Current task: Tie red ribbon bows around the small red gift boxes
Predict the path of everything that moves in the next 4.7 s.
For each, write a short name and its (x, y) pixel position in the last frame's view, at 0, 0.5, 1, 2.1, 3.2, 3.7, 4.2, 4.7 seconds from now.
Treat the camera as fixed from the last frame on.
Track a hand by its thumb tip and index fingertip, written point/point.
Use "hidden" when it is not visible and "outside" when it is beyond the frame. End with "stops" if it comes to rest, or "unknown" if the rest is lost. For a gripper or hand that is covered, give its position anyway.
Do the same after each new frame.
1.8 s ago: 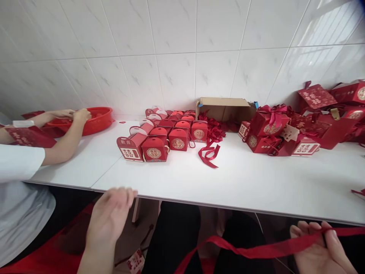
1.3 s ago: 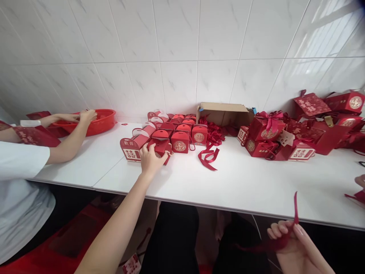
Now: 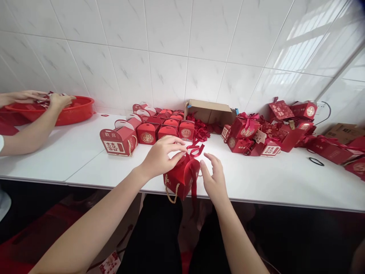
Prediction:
red satin ribbon: (193, 174) (225, 142) (189, 159) (191, 156) (197, 167) (196, 163) (190, 163) (189, 162)
left hand: (185, 152)/(188, 154) (176, 162)/(177, 157) (167, 153)/(167, 151) (169, 153)/(166, 156) (165, 161)/(153, 169) (162, 158)/(151, 167) (165, 180)/(168, 182) (148, 156)/(155, 150)
right hand: (200, 161)/(200, 155) (268, 110)/(254, 114) (181, 158)/(180, 165) (181, 151)/(180, 155) (207, 169)/(211, 170) (212, 156)/(215, 165) (201, 177)/(198, 184) (216, 161)/(216, 156)

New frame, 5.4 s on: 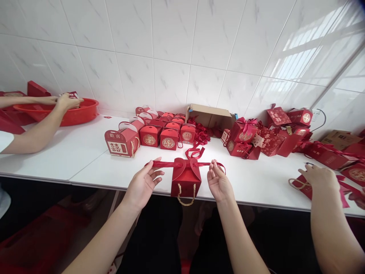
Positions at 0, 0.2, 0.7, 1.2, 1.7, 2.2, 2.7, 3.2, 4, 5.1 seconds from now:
red satin ribbon: (189, 164) (190, 165) (190, 167) (191, 163) (195, 162) (196, 153) (197, 154) (193, 117) (188, 131) (194, 135)
left hand: (153, 162)/(160, 158) (153, 163)/(159, 158) (153, 167)/(157, 163) (144, 149)/(144, 147) (161, 124)/(159, 121) (186, 111)/(185, 109) (180, 110)/(179, 108) (196, 111)/(194, 116) (186, 118)/(189, 118) (183, 138)/(188, 123)
right hand: (213, 163)/(216, 162) (216, 164)/(217, 164) (220, 168)/(221, 169) (232, 155)/(234, 156) (233, 126)/(231, 131) (218, 105)/(212, 115) (218, 107)/(212, 114) (203, 110)/(200, 112) (202, 124)/(191, 127) (204, 126)/(200, 131)

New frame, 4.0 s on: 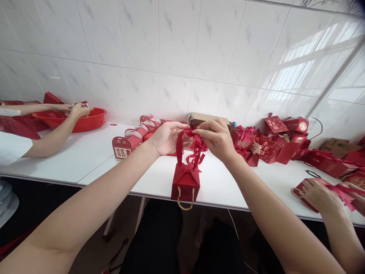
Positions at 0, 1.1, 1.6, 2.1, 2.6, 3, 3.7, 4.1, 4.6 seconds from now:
red satin ribbon: (188, 139) (194, 142) (188, 146) (188, 163) (186, 173) (186, 172) (186, 171) stops
left hand: (187, 127)/(189, 127) (184, 144)/(188, 131) (187, 137)/(186, 133) (149, 153)/(143, 144) (175, 172)/(173, 164) (181, 178)/(185, 171) (180, 169)/(174, 167) (182, 166)/(174, 173) (184, 167)/(179, 173)
right hand: (201, 132)/(192, 135) (202, 134)/(199, 138) (197, 144)/(193, 145) (225, 164)/(224, 169) (197, 175)/(197, 159) (187, 184)/(187, 173) (195, 170)/(198, 179) (198, 166)/(202, 178) (198, 170)/(200, 182)

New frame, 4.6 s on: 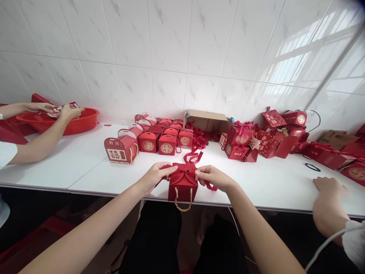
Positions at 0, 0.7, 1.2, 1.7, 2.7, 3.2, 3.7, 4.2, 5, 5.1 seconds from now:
red satin ribbon: (185, 170) (190, 166) (188, 170) (194, 167) (187, 166) (186, 170) (188, 170) stops
left hand: (180, 167)/(174, 173) (188, 163)/(181, 173) (184, 171)/(172, 175) (193, 173)/(188, 161) (184, 162)/(178, 161) (178, 162)/(168, 171) (198, 145)/(198, 145) (187, 167)/(181, 169) (188, 168)/(185, 167) (187, 168)/(185, 167)
right hand: (195, 170)/(197, 182) (196, 163)/(203, 175) (198, 168)/(205, 176) (210, 162)/(209, 169) (190, 163)/(189, 167) (189, 165)/(189, 168) (188, 168)/(192, 175) (188, 165)/(193, 163) (191, 168)/(186, 166) (191, 169)/(186, 167)

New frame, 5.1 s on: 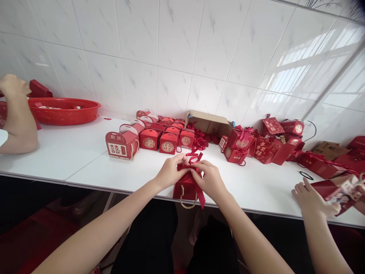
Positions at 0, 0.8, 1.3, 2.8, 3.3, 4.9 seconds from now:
left hand: (190, 168)/(188, 167) (189, 165)/(187, 162) (187, 168)/(190, 169) (181, 164)/(184, 167) (181, 166)/(184, 171) (191, 173)/(178, 173)
right hand: (193, 169)/(188, 166) (192, 167)/(190, 174) (197, 169)/(193, 169) (195, 176)/(182, 178) (193, 175)/(183, 178) (202, 168)/(206, 169)

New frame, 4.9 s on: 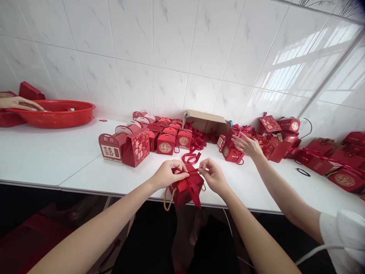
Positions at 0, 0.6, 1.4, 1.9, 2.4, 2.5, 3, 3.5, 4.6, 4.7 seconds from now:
red satin ribbon: (192, 177) (192, 176) (186, 176) (186, 176) (185, 175) (185, 174) (185, 174) (188, 173) (190, 177) (202, 177)
small red gift box with gold rope handles: (186, 188) (187, 189) (186, 189) (187, 189) (186, 189) (186, 188) (187, 189) (183, 187) (189, 191) (200, 187)
left hand: (189, 174)/(176, 174) (193, 172)/(180, 176) (185, 171)/(181, 173) (180, 171)/(179, 173) (182, 172)/(179, 172) (182, 172)/(178, 173) (182, 173)/(179, 173) (187, 170)/(185, 172) (191, 173)/(187, 166) (184, 170)/(181, 162)
right hand: (200, 168)/(204, 170) (199, 168)/(202, 167) (189, 172)/(189, 174) (187, 176)/(190, 179) (187, 175)/(187, 177) (187, 175)/(188, 178) (188, 177)/(191, 180) (197, 176)/(197, 173) (197, 205)/(200, 168) (208, 199)/(212, 169)

